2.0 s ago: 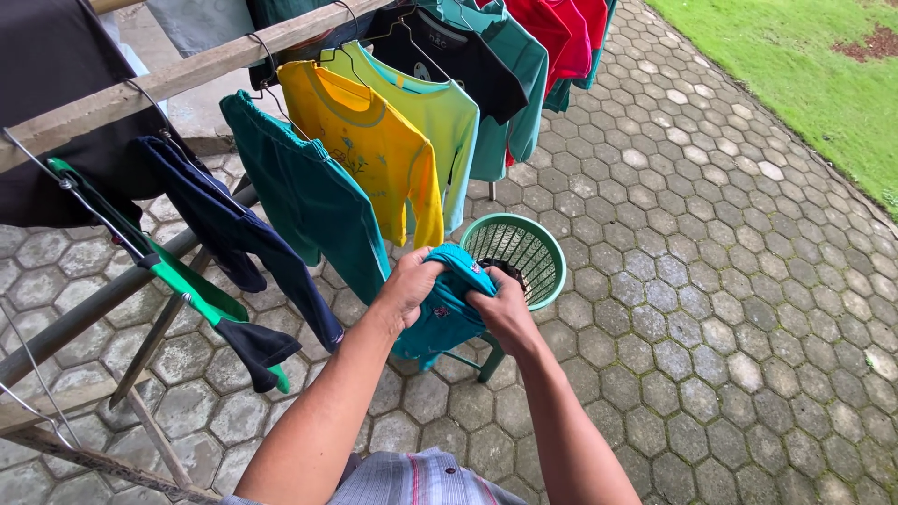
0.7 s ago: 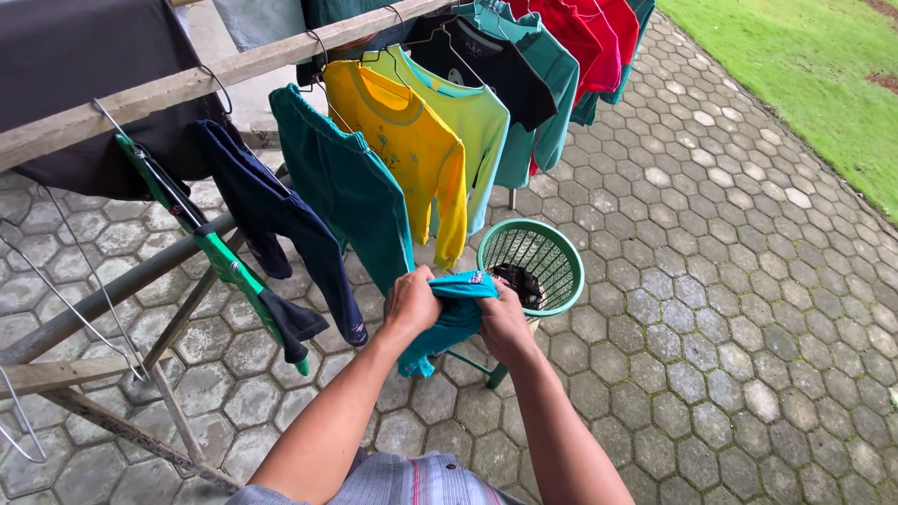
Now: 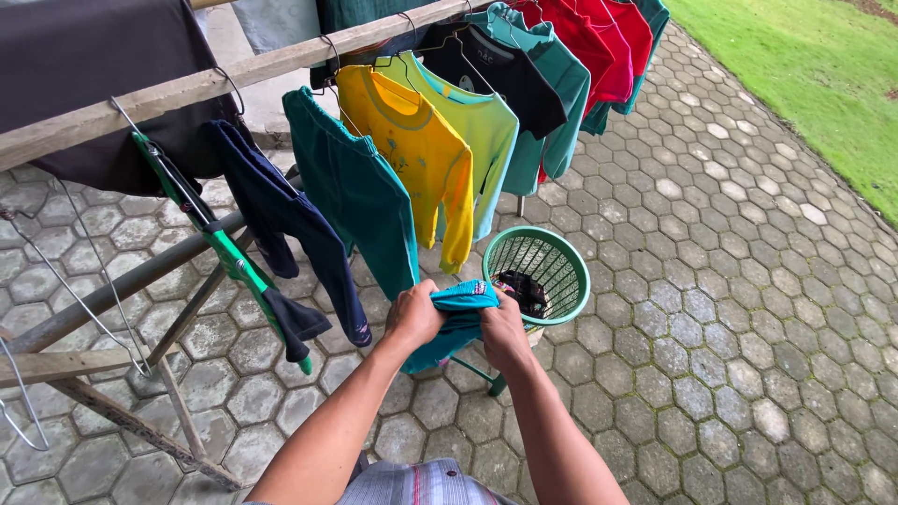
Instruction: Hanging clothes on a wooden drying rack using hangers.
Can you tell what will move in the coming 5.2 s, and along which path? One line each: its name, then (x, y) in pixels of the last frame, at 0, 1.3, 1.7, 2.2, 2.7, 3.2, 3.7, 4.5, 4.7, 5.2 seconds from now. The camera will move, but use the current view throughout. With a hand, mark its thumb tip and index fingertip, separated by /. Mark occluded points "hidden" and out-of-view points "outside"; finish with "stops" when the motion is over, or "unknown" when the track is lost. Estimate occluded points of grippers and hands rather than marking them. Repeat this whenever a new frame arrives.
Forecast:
turquoise children's pants: (455, 317) (441, 324) (450, 308) (457, 311) (437, 290) (428, 277) (437, 285) (443, 286) (448, 298) (454, 285)
left hand: (447, 306)/(437, 298) (452, 292)/(454, 289) (433, 287)/(437, 276) (453, 278)/(472, 280) (436, 262)/(453, 258) (415, 248)/(423, 247) (427, 238)/(438, 239) (432, 235)/(433, 243) (454, 246)/(459, 251) (419, 229)/(429, 235)
right hand: (471, 293)/(463, 294) (455, 308)/(447, 296) (468, 294)/(457, 285) (481, 280)/(464, 276) (497, 263)/(488, 272) (529, 252)/(524, 258) (505, 269)/(501, 265) (527, 275)/(529, 274) (484, 278)/(485, 262) (540, 276)/(541, 277)

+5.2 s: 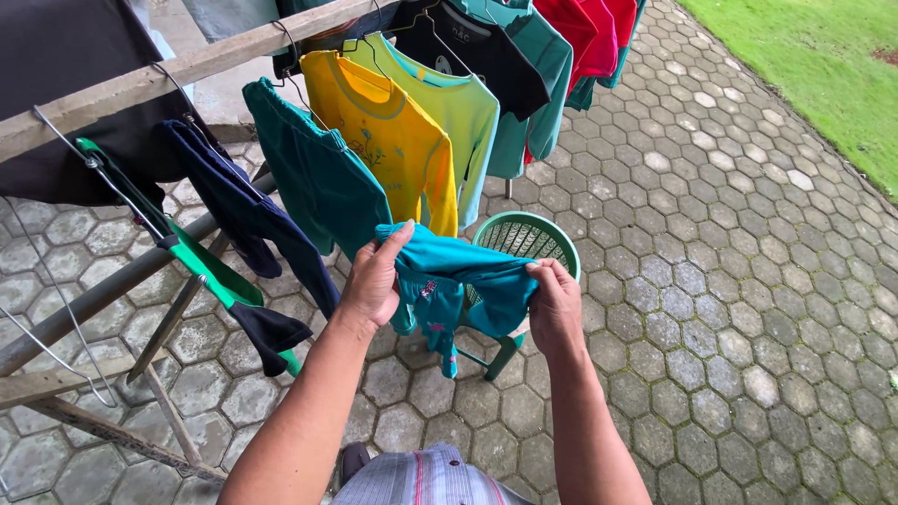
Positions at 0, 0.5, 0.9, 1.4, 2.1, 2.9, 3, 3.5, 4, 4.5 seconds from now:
turquoise children's pants: (446, 281) (443, 309) (442, 301) (454, 290) (450, 323) (478, 303) (481, 303) (467, 334) (466, 299) (466, 306)
left hand: (406, 225)/(417, 231) (452, 244)/(454, 274) (420, 234)/(411, 241) (403, 221)/(411, 233) (458, 295)/(473, 275) (451, 272)/(458, 269) (460, 291)/(469, 279) (488, 277)/(485, 269) (446, 255)/(447, 248) (472, 247)/(473, 243)
right hand: (533, 265)/(534, 266) (461, 288)/(464, 278) (493, 273)/(491, 279) (513, 281)/(513, 285) (455, 296)/(462, 281) (520, 270)/(519, 262) (524, 267)/(523, 260) (474, 309)/(478, 271) (501, 269)/(492, 265) (483, 288)/(482, 265)

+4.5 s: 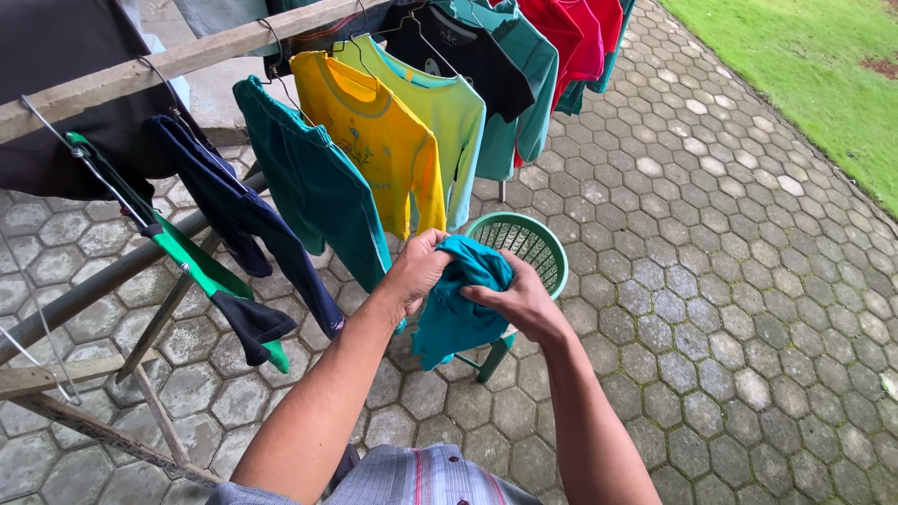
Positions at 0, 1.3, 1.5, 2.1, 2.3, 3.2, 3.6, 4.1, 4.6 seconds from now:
turquoise children's pants: (453, 306) (464, 303) (470, 301) (467, 310) (472, 315) (510, 334) (509, 326) (485, 329) (463, 331)
left hand: (461, 248)/(462, 243) (473, 260)/(474, 257) (465, 279)/(470, 270) (457, 261)/(465, 253) (472, 267)/(471, 263) (506, 298)/(503, 289) (481, 302)/(483, 293) (486, 286)/(481, 290) (448, 295)/(446, 296)
right hand: (470, 287)/(470, 265) (488, 276)/(484, 269) (515, 258)/(503, 255) (499, 290)/(497, 276) (482, 305)/(498, 277) (527, 321)/(529, 313) (532, 301)/(530, 291) (501, 312)/(506, 296) (481, 310)/(479, 301)

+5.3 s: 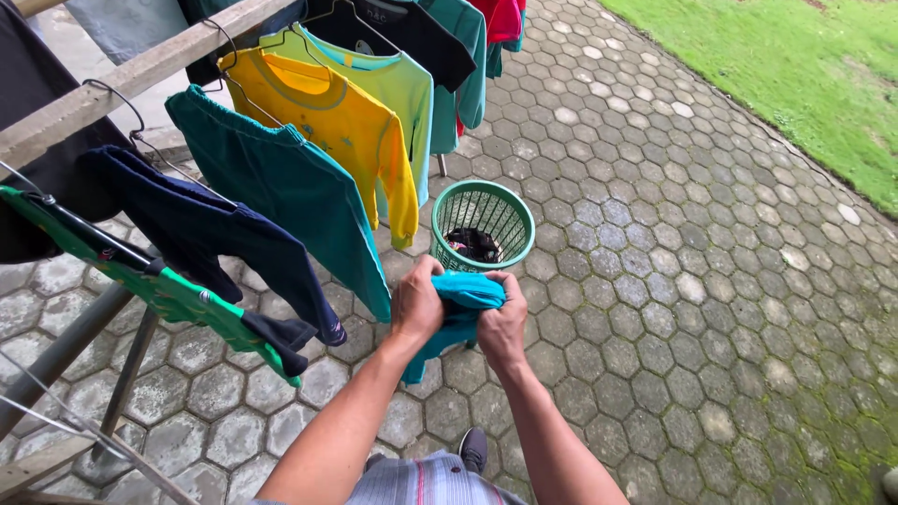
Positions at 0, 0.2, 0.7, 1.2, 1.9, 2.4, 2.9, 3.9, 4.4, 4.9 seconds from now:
turquoise children's pants: (459, 309) (438, 298) (436, 306) (425, 295) (462, 310) (474, 295) (482, 293) (469, 305) (441, 274) (445, 300)
left hand: (437, 281)/(437, 272) (435, 261)/(431, 253) (423, 279)/(419, 273) (424, 266)/(416, 269) (455, 273)/(469, 264) (477, 267)/(487, 257) (478, 267)/(481, 261) (471, 263)/(471, 263) (428, 242)/(433, 238) (469, 257)/(466, 269)
right hand: (482, 296)/(482, 278) (459, 309)/(464, 292) (462, 288)/(457, 271) (440, 294)/(446, 275) (491, 270)/(466, 265) (530, 260)/(521, 271) (572, 264)/(572, 259) (500, 289)/(498, 264) (556, 256)/(552, 251) (474, 282)/(469, 267)

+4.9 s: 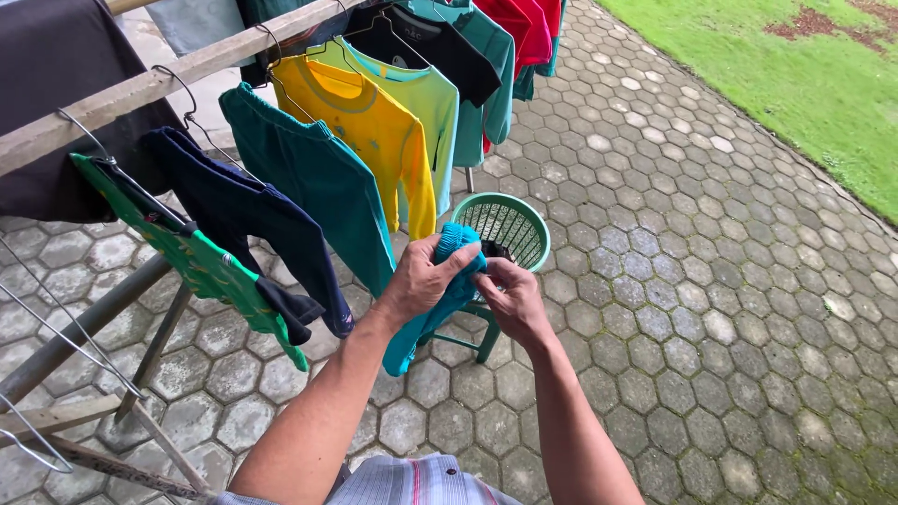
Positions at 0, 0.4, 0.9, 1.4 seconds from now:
turquoise children's pants: (448, 289) (454, 278) (452, 308) (472, 295)
left hand: (471, 247)/(469, 260) (445, 238)/(440, 252) (459, 245)/(460, 265) (461, 266)/(458, 265)
right hand: (478, 277)/(474, 263) (526, 263)/(523, 253) (476, 285)/(481, 274) (493, 270)/(486, 267)

